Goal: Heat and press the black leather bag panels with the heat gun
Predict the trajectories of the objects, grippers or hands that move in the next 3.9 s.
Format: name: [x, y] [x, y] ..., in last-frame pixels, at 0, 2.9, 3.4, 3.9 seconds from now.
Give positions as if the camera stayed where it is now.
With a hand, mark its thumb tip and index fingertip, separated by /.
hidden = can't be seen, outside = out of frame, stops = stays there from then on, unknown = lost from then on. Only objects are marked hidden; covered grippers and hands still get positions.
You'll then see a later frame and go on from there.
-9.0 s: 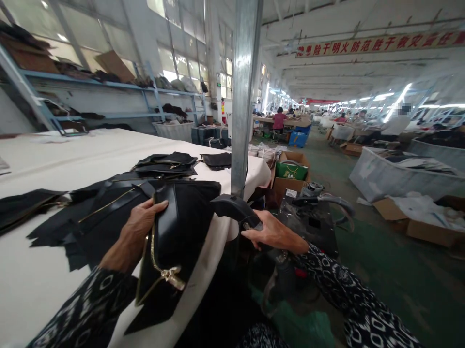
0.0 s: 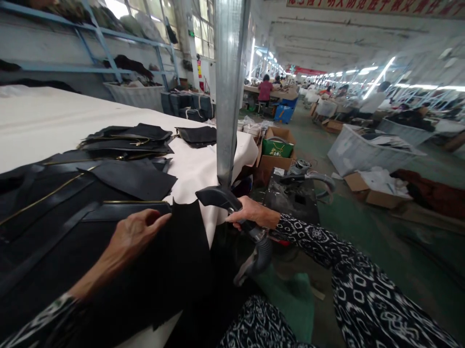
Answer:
black heat gun nozzle with hose: [224, 199] [179, 193] [197, 188] [204, 201]
black leather bag panel with gold zipper: [138, 261] [111, 241] hidden hidden
left hand: [166, 218]/[157, 222] [152, 190]/[145, 202] unknown
right hand: [226, 221]/[232, 219] [186, 217]/[192, 211] [197, 211]/[208, 208] [208, 225]/[218, 222]

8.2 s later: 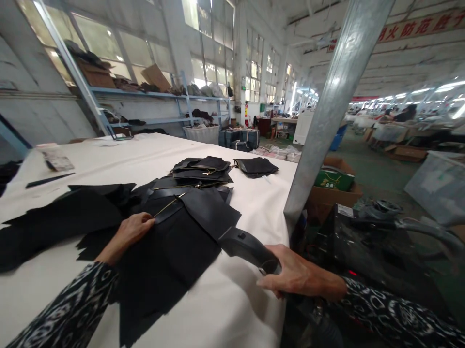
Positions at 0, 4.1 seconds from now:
black heat gun nozzle with hose: [251, 249] [166, 343]
black leather bag panel with gold zipper: [171, 256] [226, 304]
left hand: [156, 217]/[152, 222] outside
right hand: [260, 287]/[259, 274] [217, 231]/[218, 240]

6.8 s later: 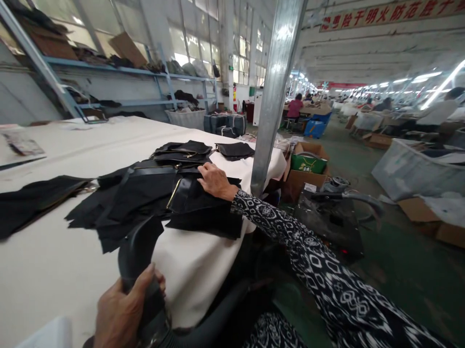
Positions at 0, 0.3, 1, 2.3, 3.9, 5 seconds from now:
black heat gun nozzle with hose: hidden [140, 243] [141, 236] [108, 259] [142, 239] [120, 247]
black leather bag panel with gold zipper: [202, 203] [203, 206] [207, 250] hidden [196, 253] [189, 223]
right hand: [199, 181]/[198, 176] [201, 182]/[199, 182] [195, 208]/[196, 212] unknown

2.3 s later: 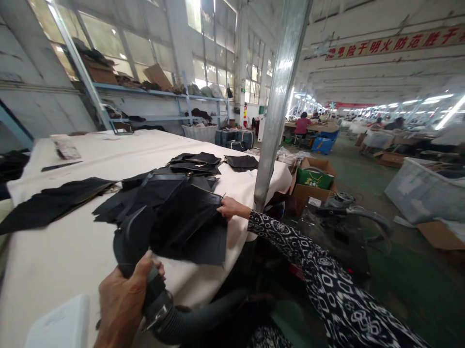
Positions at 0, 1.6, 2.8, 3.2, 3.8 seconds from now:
black heat gun nozzle with hose: [132, 244] [158, 231] [140, 236] [142, 235] [129, 243]
black leather bag panel with gold zipper: hidden [201, 251] [197, 224] [194, 229] [201, 177]
left hand: [158, 248]/[155, 261] [177, 238]/[173, 252] [160, 243]/[158, 256] [160, 241]/[157, 251] [153, 248]/[149, 259]

